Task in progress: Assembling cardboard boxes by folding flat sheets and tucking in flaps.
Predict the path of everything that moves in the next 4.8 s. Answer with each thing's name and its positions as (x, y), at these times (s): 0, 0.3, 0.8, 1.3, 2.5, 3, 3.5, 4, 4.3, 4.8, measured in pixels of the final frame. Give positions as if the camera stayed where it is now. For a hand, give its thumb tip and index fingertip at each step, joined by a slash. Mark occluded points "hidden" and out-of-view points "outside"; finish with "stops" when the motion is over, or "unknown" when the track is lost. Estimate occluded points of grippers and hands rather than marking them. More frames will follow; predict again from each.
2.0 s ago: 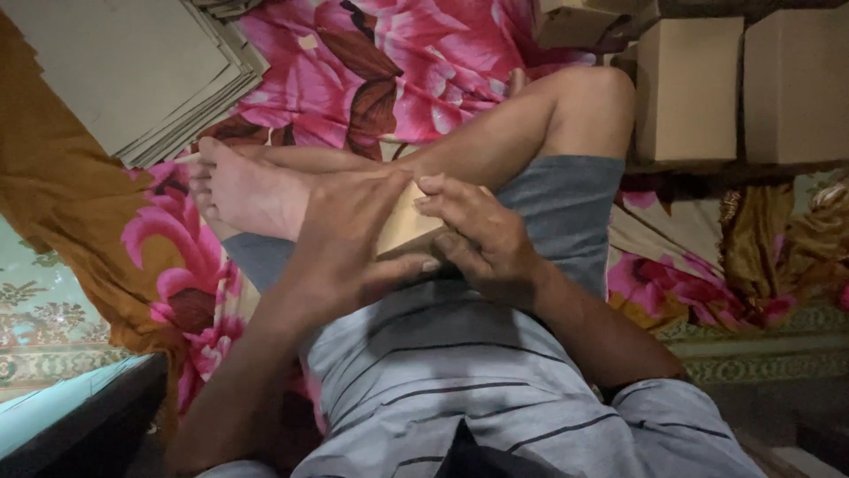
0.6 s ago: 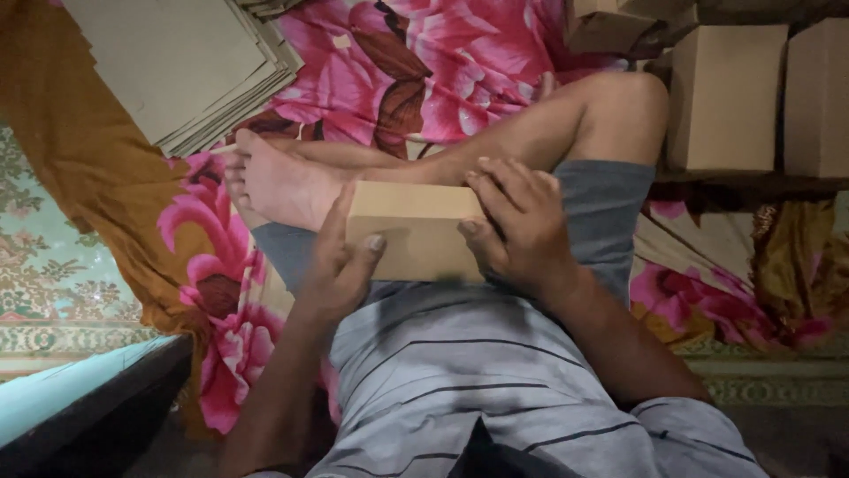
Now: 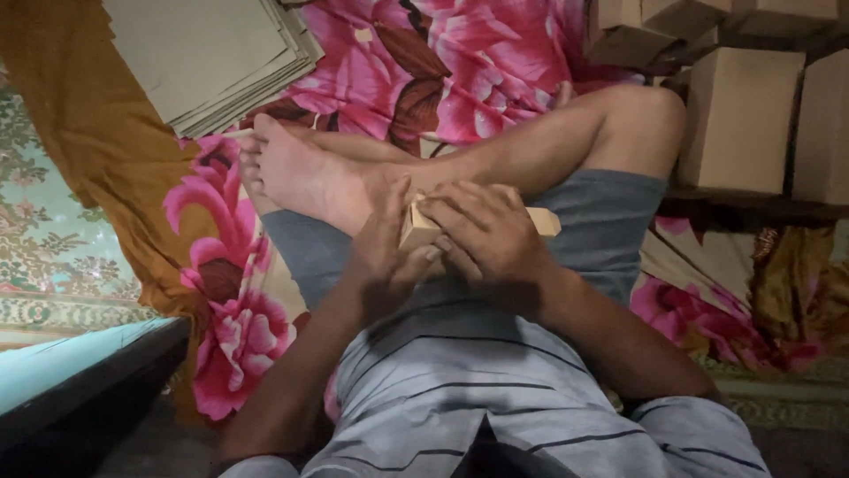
brown cardboard box: (458, 242) (452, 243) (411, 239) (417, 181) (429, 208) (426, 209) (424, 212) (405, 212) (424, 216) (423, 220)
left hand: (435, 248)/(405, 180) (428, 242)/(415, 191) (336, 194)/(335, 164) (358, 147)/(373, 126) (370, 156)/(387, 132) (367, 153)/(388, 128) (365, 160)/(386, 139) (364, 155)/(386, 135) (373, 161)/(396, 128) (366, 159)/(392, 139)
right hand: (431, 238)/(421, 206) (428, 236)/(421, 204) (574, 178)/(556, 152) (539, 201)/(532, 100) (489, 168)/(489, 116) (483, 172)/(492, 117) (502, 190)/(492, 159) (513, 182)/(516, 152) (491, 203)/(505, 163) (476, 226)/(510, 169)

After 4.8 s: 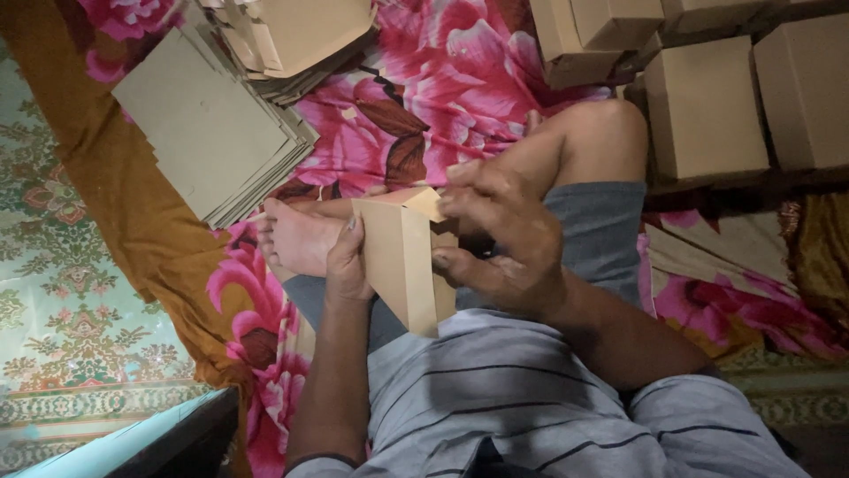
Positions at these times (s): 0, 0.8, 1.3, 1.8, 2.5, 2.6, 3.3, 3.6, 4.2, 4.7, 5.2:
brown cardboard box: (405, 259) (416, 254) (419, 261) (420, 262) (415, 266) stops
right hand: (429, 255)/(447, 203) (443, 220)/(453, 175) (444, 225)/(445, 195) (451, 214)/(440, 198) (456, 223)/(443, 200) (452, 231)/(443, 209) (450, 240)/(444, 223) (452, 240)/(446, 224) (443, 271)/(438, 247) (443, 257)/(446, 243) (438, 240)/(448, 245)

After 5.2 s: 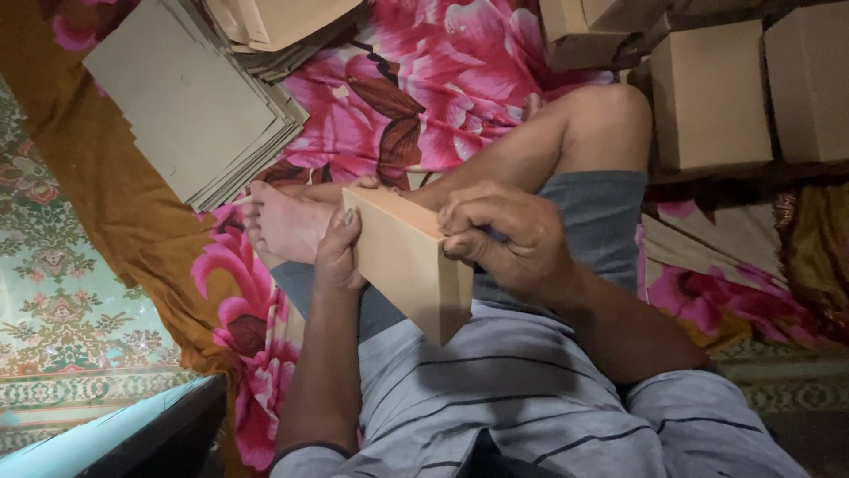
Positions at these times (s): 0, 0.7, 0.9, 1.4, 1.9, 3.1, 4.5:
brown cardboard box: (411, 263) (418, 243) (421, 238) (436, 207) (443, 193) (432, 195) (439, 190)
left hand: (358, 206)/(367, 183) (360, 200)/(367, 177) (365, 197)/(371, 173) (374, 190)/(367, 168) (379, 191)/(365, 165) (366, 176)/(371, 163) (339, 187)/(360, 157)
right hand: (437, 233)/(448, 238) (455, 194)/(453, 192) (461, 188)/(461, 187) (488, 145)/(474, 142) (488, 137)/(477, 127) (494, 148)/(484, 128) (516, 128)/(505, 115)

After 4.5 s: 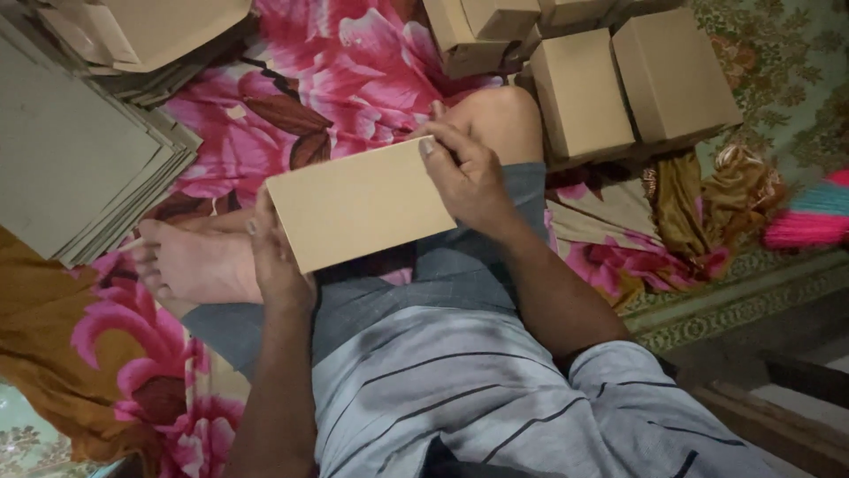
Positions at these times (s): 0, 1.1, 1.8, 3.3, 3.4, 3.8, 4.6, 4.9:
brown cardboard box: (361, 204) (591, 104) (597, 88) stops
die-cut cardboard box blank: (157, 27) (157, 27) (157, 27) (138, 6) (145, 9) (175, 11) (207, 6) outside
left hand: (252, 215)/(270, 181) (329, 217)/(337, 197) (352, 222)/(354, 202) (321, 169)/(322, 186) (340, 189)/(326, 185) (321, 171)/(324, 186) (303, 165)/(312, 174) (287, 159)/(298, 174)
right hand: (428, 136)/(415, 124) (641, 140)/(670, 143) (568, 137)/(595, 122) (231, 18)/(263, 30) (232, 14)/(254, 39) (275, 10)/(275, 36) outside outside

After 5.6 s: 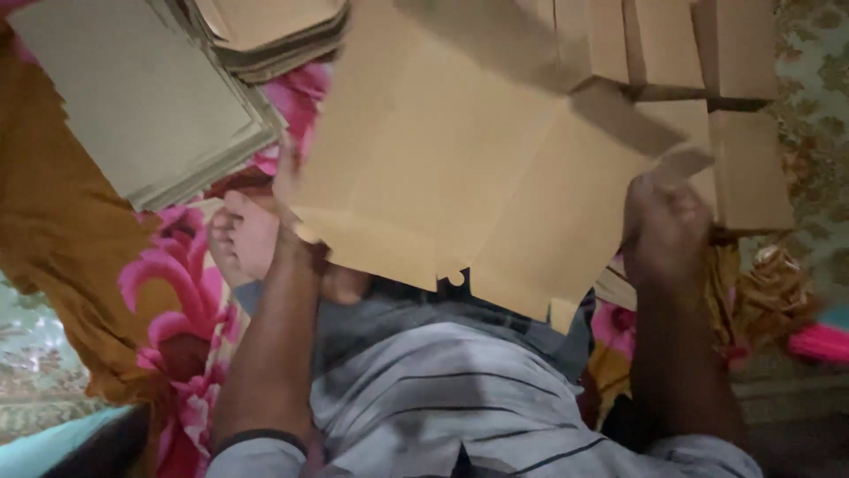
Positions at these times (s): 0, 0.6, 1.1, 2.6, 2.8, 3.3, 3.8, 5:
die-cut cardboard box blank: (471, 166) (494, 252) (495, 248) (502, 246) (502, 243) (501, 243) (495, 240) (503, 246)
left hand: (290, 138)/(344, 140) (392, 197)/(397, 186) (391, 191)/(394, 188) (407, 204)/(414, 197) (410, 193)/(415, 198) (399, 187)/(405, 154) (399, 173)/(405, 171) (411, 194)/(438, 207)
right hand: (635, 183)/(645, 209) (586, 240)/(585, 249) (585, 231)/(582, 237) (585, 229)/(582, 238) (588, 228)/(583, 239) (586, 232)/(581, 239) (594, 230)/(580, 248) (585, 228)/(581, 247)

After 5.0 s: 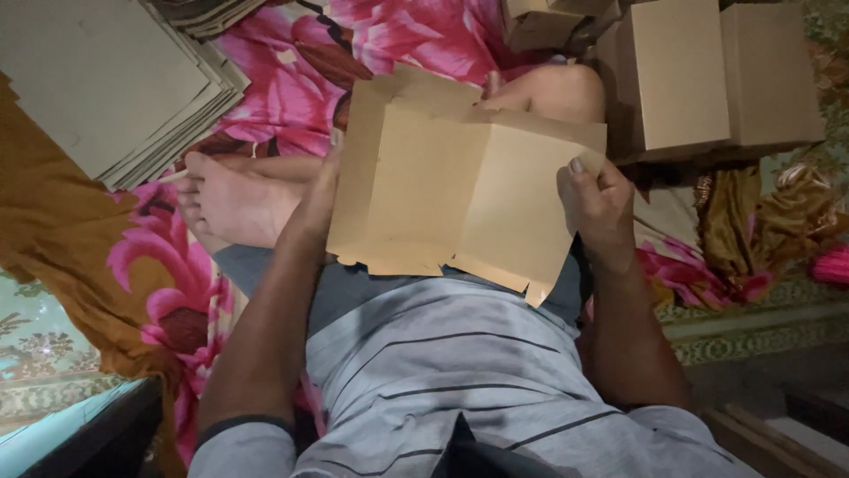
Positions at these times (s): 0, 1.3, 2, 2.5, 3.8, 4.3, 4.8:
die-cut cardboard box blank: (464, 186) (472, 192) (480, 183) (483, 204) (433, 200) (390, 196) (377, 161)
left hand: (365, 138)/(401, 151) (388, 152)/(391, 111) (398, 163)/(383, 124) (419, 204)/(401, 133) (289, 162)/(315, 125) (263, 227)/(261, 147) (280, 199)/(231, 191)
right hand: (571, 160)/(568, 182) (565, 165)/(562, 169) (435, 240)/(432, 213) (437, 122)/(435, 101) (375, 108)/(361, 101) (326, 116)/(317, 99) (385, 100)/(373, 81)

